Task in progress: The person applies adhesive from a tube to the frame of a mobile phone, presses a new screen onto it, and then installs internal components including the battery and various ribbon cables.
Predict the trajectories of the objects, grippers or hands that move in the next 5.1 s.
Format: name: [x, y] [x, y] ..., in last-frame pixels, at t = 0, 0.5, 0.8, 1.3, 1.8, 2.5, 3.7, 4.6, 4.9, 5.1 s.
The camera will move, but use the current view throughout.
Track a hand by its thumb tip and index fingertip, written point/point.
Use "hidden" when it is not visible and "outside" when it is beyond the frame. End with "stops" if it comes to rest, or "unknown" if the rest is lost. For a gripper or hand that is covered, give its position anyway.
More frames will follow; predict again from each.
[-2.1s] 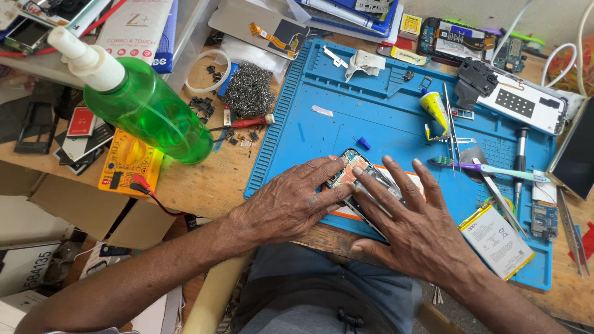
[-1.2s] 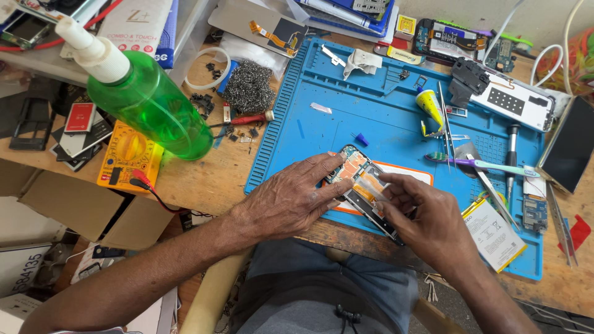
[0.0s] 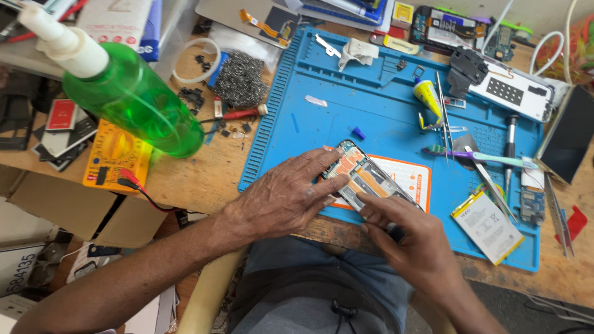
open phone frame: [370, 184] [376, 190] [376, 186] [375, 185] [371, 188] [369, 182] [375, 191] [372, 190] [375, 190] [376, 195]
left hand: [326, 203]/[344, 175] [352, 213]/[367, 189] [358, 214]/[361, 195] [349, 208]/[363, 191] [334, 200]/[345, 176] [333, 195]/[345, 175] [337, 202]/[351, 177] [357, 214]/[368, 190] [362, 203]/[366, 183] [356, 215]/[370, 186]
right hand: [369, 231]/[363, 197] [386, 232]/[386, 218] [384, 236]/[387, 226] [383, 245]/[383, 230] [366, 253]/[376, 210] [349, 259]/[358, 198] [414, 205]/[415, 189] [393, 176]/[396, 175] [388, 172]/[391, 167] [397, 210]/[385, 190]

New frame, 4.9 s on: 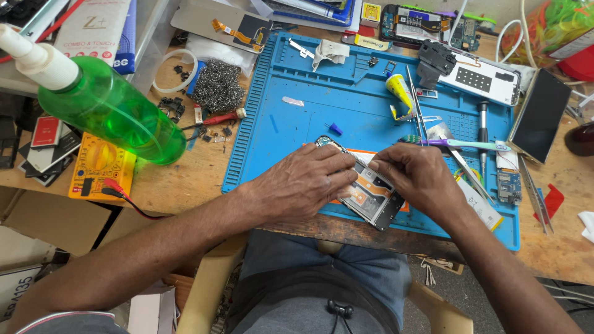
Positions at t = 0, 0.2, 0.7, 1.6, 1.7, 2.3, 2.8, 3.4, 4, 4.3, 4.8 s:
open phone frame: [360, 184] [360, 187] [363, 165] [361, 171] [361, 172] [358, 174] stops
white battery with yellow edges: [472, 206] [472, 206] [470, 212] [429, 158] [403, 152] [368, 173] [367, 174] stops
left hand: [347, 196]/[351, 177] [341, 207]/[354, 178] [347, 190]/[361, 165] [342, 156]/[351, 136] [346, 154]/[354, 136] [349, 142]/[350, 140] [347, 147]/[356, 145] [357, 153]/[362, 146] [360, 151]/[361, 146] [354, 160]/[356, 151] [350, 189]/[358, 157]
right hand: [372, 166]/[376, 161] [382, 202]/[368, 182] [456, 217]/[471, 186] [444, 158]/[447, 135] [416, 144]/[410, 125] [372, 165]/[363, 148] [377, 171]/[379, 153] [383, 175]/[380, 162] [400, 170]/[399, 155] [389, 177]/[391, 160] [371, 215]/[388, 162]

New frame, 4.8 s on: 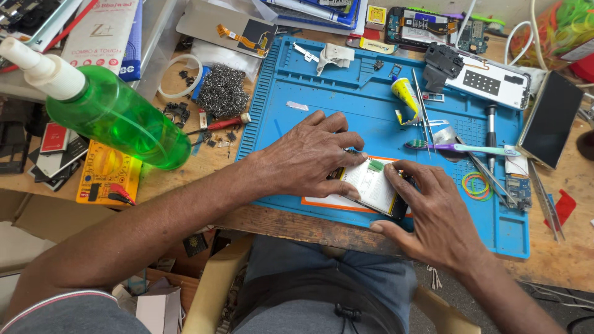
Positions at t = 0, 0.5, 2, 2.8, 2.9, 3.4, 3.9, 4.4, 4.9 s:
left hand: [352, 197]/[359, 163] [347, 198]/[359, 165] [322, 205]/[336, 167] [321, 204]/[334, 169] [321, 204]/[334, 167] [349, 210]/[365, 162] [357, 202]/[370, 165] [361, 195]/[371, 164] [340, 203]/[354, 153]
right hand: [374, 223]/[390, 169] [375, 197]/[390, 168] [370, 186]/[357, 165] [381, 176]/[362, 159] [395, 171]/[380, 153] [373, 217]/[384, 170] [378, 207]/[380, 178] [373, 211]/[379, 183] [379, 215]/[382, 176]

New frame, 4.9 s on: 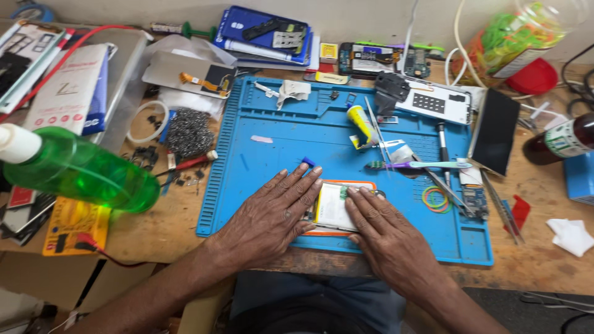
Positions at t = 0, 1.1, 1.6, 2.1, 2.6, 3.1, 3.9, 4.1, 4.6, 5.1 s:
left hand: [311, 230]/[318, 181] [290, 246]/[307, 209] [293, 243]/[310, 209] [295, 250]/[311, 211] [297, 239]/[302, 198] [304, 225]/[310, 189] [290, 233]/[305, 206] [290, 237]/[303, 201] [338, 124]/[341, 84] [322, 125]/[322, 93]
right hand: [350, 237]/[348, 199] [340, 258]/[331, 210] [387, 229]/[384, 192] [329, 259]/[329, 205] [327, 262]/[327, 207] [325, 262]/[326, 209] [329, 257]/[328, 207] [410, 173]/[410, 145] [392, 99]/[396, 85] [380, 106]/[387, 88]

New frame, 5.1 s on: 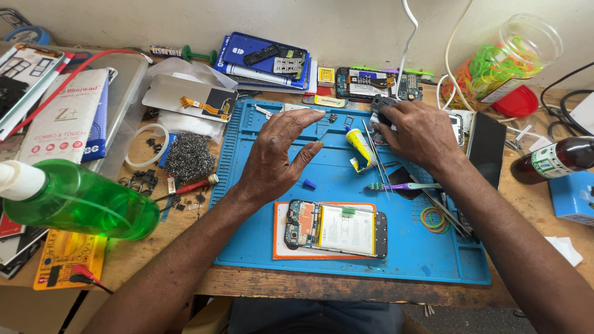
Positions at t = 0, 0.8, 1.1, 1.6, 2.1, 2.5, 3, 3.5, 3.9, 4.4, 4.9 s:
yellow adhesive tube: [360, 148] [360, 148] [360, 148] [359, 151] [387, 141] [493, 192] [533, 211] [532, 211] [531, 211] [530, 211] [544, 215]
small blue tube cap: [309, 185] [309, 185] [309, 185] [309, 185] [309, 185] [317, 182] [318, 181] [387, 208] [450, 233] [519, 253] [581, 239]
long metal tweezers: [377, 159] [377, 159] [377, 159] [376, 156] [375, 145] [477, 191] [515, 210] [519, 212] [524, 214] [530, 216] [530, 216]
left hand: [322, 149]/[322, 118] [323, 151]/[323, 118] [319, 145]/[317, 113] [317, 141]/[315, 109] [319, 155]/[319, 138] [313, 186]/[317, 184] [308, 181]/[317, 180] [370, 241]/[365, 211] [294, 173]/[291, 157] [302, 149]/[297, 140] [338, 210]/[338, 197]
right hand: [376, 127]/[382, 110] [380, 133]/[379, 118] [372, 131]/[374, 123] [361, 154]/[380, 132] [390, 160]/[383, 118] [488, 210]/[494, 161] [513, 208]/[556, 186] [380, 244]/[381, 225] [461, 230]/[462, 223] [524, 255]/[527, 249] [546, 225]/[567, 225]

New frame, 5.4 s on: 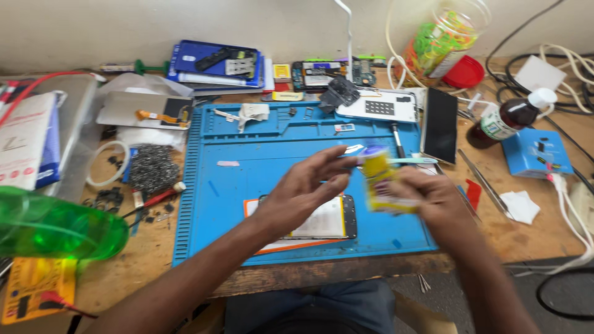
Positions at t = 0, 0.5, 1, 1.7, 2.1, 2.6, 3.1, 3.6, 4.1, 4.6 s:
yellow adhesive tube: [381, 179] [300, 152] [301, 157] [300, 157] [300, 157] [297, 165] [293, 167] [261, 152] [175, 147] [188, 150]
small blue tube cap: [455, 167] [342, 127] [330, 136] [329, 137] [329, 138] [319, 149] [311, 159] [272, 150] hidden hidden
black phone screen: [439, 125] [439, 125] [439, 125] [439, 125] [439, 125] [439, 125] [439, 125] [439, 125] [447, 116] [461, 114]
left hand: [345, 178]/[347, 149] [318, 165]/[319, 138] [318, 171]/[319, 150] [317, 172]/[320, 150] [317, 173]/[320, 151] [311, 178]/[312, 145] [304, 176]/[307, 148] [267, 164]/[268, 141] [257, 161]/[256, 117] [286, 153]/[284, 115]
right hand: [394, 190]/[384, 191] [342, 135]/[344, 114] [342, 136]/[341, 130] [340, 139]/[339, 131] [339, 139]/[339, 132] [328, 159]/[335, 164] [321, 151]/[326, 171] [324, 152]/[325, 139] [425, 141]/[474, 111] [447, 142]/[491, 110]

